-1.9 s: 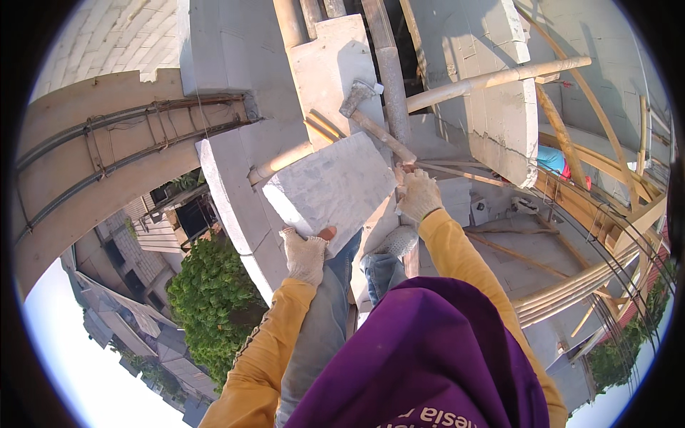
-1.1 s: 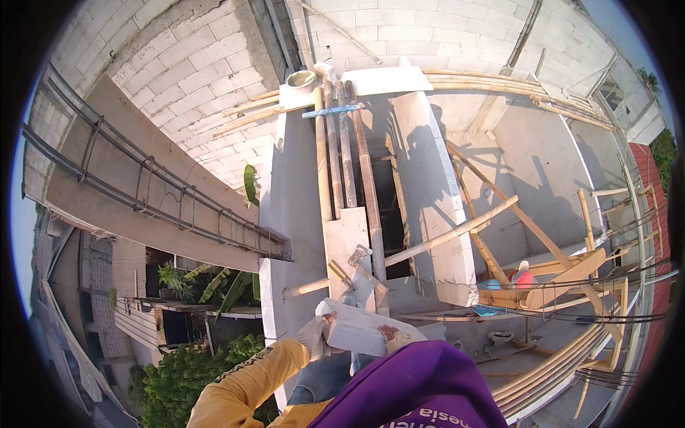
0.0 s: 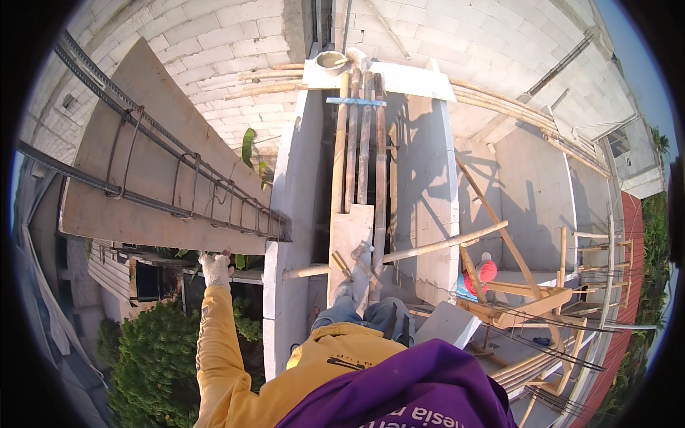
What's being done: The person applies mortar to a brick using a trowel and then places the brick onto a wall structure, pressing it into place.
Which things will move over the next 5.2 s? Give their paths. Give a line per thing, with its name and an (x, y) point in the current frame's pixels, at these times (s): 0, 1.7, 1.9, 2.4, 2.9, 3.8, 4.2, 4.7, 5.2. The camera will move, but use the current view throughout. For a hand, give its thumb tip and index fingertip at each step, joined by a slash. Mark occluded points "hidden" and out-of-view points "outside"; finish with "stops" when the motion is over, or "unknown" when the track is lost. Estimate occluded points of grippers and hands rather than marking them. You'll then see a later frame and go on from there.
white concrete block: (447, 327) (436, 142) (436, 120) (422, 70) (383, 28) (335, 9) (321, 30) (312, 35) (309, 36)
left hand: (221, 254)/(203, 247) (272, 174)/(275, 176) (274, 137)/(276, 139) (276, 89)/(273, 94) (311, 72)/(308, 79) (324, 38)/(331, 48) (311, 51)/(318, 50) (303, 52)/(305, 51) (298, 52)/(301, 51)
right hand: (432, 338)/(442, 327) (431, 159)/(447, 157) (435, 134)/(452, 132) (426, 81)/(438, 79) (398, 29)/(401, 26) (343, 4)/(331, 7) (325, 24)/(316, 27) (318, 26)/(306, 29) (314, 27)/(304, 30)

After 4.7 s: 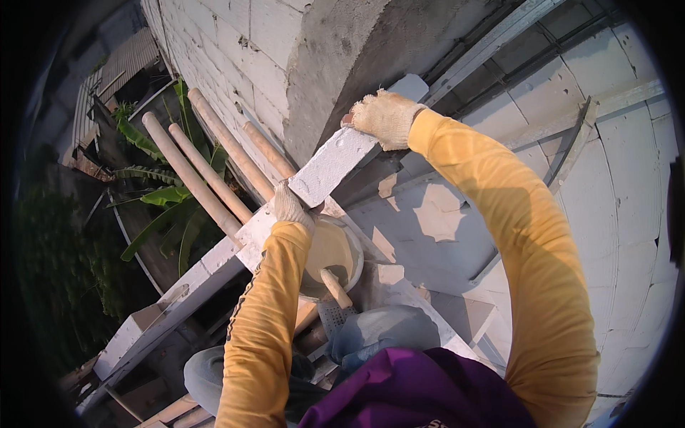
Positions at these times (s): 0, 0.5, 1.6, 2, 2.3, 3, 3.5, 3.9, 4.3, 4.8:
white concrete block: (351, 148) (345, 139) (328, 151) (327, 157) (321, 164) (325, 168) (335, 156) (318, 164) (289, 184) (246, 207)
left hand: (283, 178)/(298, 174) (282, 157)/(298, 158) (264, 170)/(276, 170) (264, 174)/(276, 177) (266, 182)/(273, 182) (283, 160)/(261, 167) (320, 177)/(304, 156) (290, 186)/(276, 165) (251, 220)/(238, 193) (213, 250)/(199, 222)
right hand: (387, 140)/(350, 120) (377, 128)/(348, 112) (358, 140)/(331, 123) (343, 147)/(329, 135) (343, 154)/(328, 140) (340, 158)/(333, 143) (374, 220)/(381, 201) (402, 242)/(409, 227) (402, 241)/(407, 225) (347, 289)/(355, 281)

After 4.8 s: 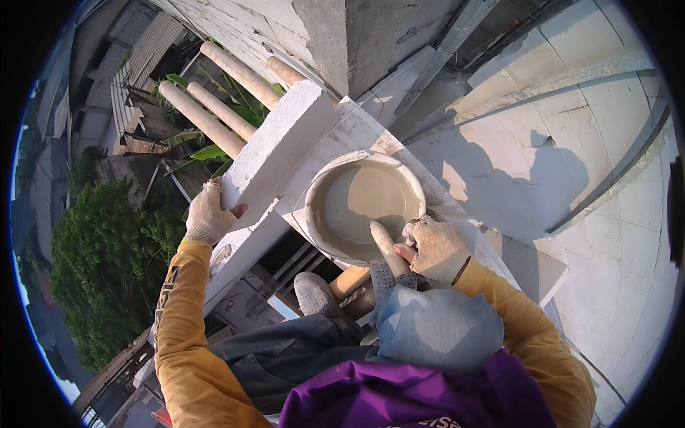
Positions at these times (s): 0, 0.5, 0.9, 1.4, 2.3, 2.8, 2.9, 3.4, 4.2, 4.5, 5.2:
trowel with wooden handle: (376, 227) (379, 222) (384, 217) (388, 221) (415, 96) (400, 73) (391, 77) (374, 104) (402, 117) (405, 98) (430, 164)
left hand: (240, 210)/(221, 181) (246, 201)/(224, 178) (251, 196)/(228, 179) (248, 197)/(226, 178) (248, 200)/(226, 181) (249, 204)/(227, 184) (242, 211)/(220, 190) (250, 202)/(229, 180) stops
right hand: (402, 250)/(413, 238) (391, 250)/(386, 236) (416, 249)/(415, 233) (410, 253)/(422, 239) (421, 110)/(418, 122) (387, 72)/(400, 71) (378, 73)/(391, 77) (369, 103)/(377, 107) (429, 145)/(423, 126) (445, 115)/(435, 105) (481, 199)/(479, 170)

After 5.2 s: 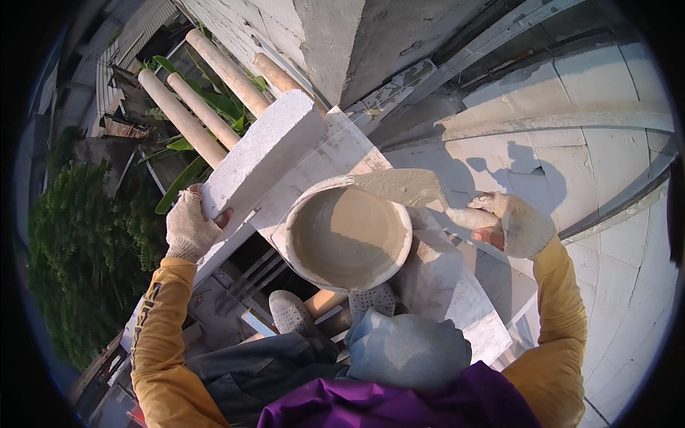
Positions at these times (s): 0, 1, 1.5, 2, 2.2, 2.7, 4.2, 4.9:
trowel with wooden handle: (426, 196) (432, 143) (393, 122) (399, 119) (411, 105) (415, 117) (393, 199) (395, 113)
right hand: (474, 237)/(474, 206) (454, 172)/(456, 180) (399, 135)/(407, 150) (407, 139)/(407, 142) (400, 130)/(402, 120) (410, 142)/(419, 146) (402, 257)/(398, 255) (385, 115)/(385, 121)

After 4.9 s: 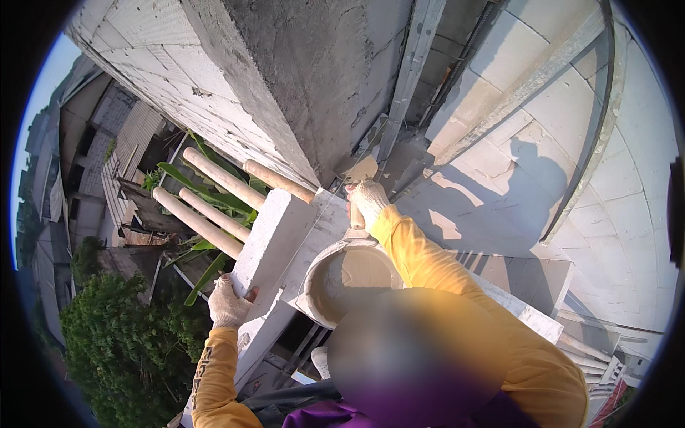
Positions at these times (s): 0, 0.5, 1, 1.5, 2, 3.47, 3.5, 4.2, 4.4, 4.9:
white concrete block: (272, 248) (272, 247) (269, 246) (268, 248) (275, 244) (274, 236) (274, 236) (303, 216) (313, 197) (338, 165)
trowel with wooden handle: (361, 179) (401, 245) (364, 299) (395, 229) (366, 216) (368, 299) stops
left hand: (254, 290)/(231, 276) (253, 294)/(230, 281) (250, 295)/(229, 282) (249, 291)/(227, 276) (255, 291)/(234, 276) (257, 298)/(235, 278) (257, 299)/(235, 279) (279, 273)/(255, 252) (290, 257)/(266, 238) (320, 219)/(299, 206)
right hand: (351, 185)/(353, 189) (424, 282)/(423, 268) (379, 322)/(384, 313) (406, 267)/(405, 270) (379, 180)/(374, 182) (257, 264)/(245, 253) (253, 266)/(243, 256) (289, 238)/(275, 233) (299, 219)/(285, 214) (329, 182)/(312, 172)

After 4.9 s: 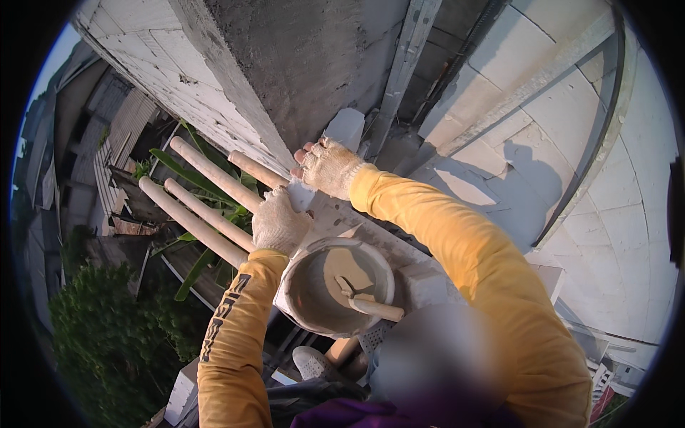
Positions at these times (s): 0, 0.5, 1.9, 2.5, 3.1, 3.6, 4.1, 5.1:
white concrete block: (326, 158) (331, 155) (337, 148) (335, 144) (345, 132) (346, 132) (347, 132) (334, 139)
left hand: (305, 215)/(283, 200) (309, 198)/(284, 182) (320, 197)/(291, 185) (309, 171)/(303, 192) (320, 154)/(319, 176) (326, 153)/(321, 170) (324, 154)/(318, 167) (310, 163)/(312, 167)
right hand: (316, 175)/(298, 164) (312, 177)/(301, 167) (352, 143)/(361, 124) (349, 159)/(336, 166) (361, 146)/(348, 152) (364, 144)/(354, 151) (365, 145)/(350, 146) (363, 191)/(363, 183)

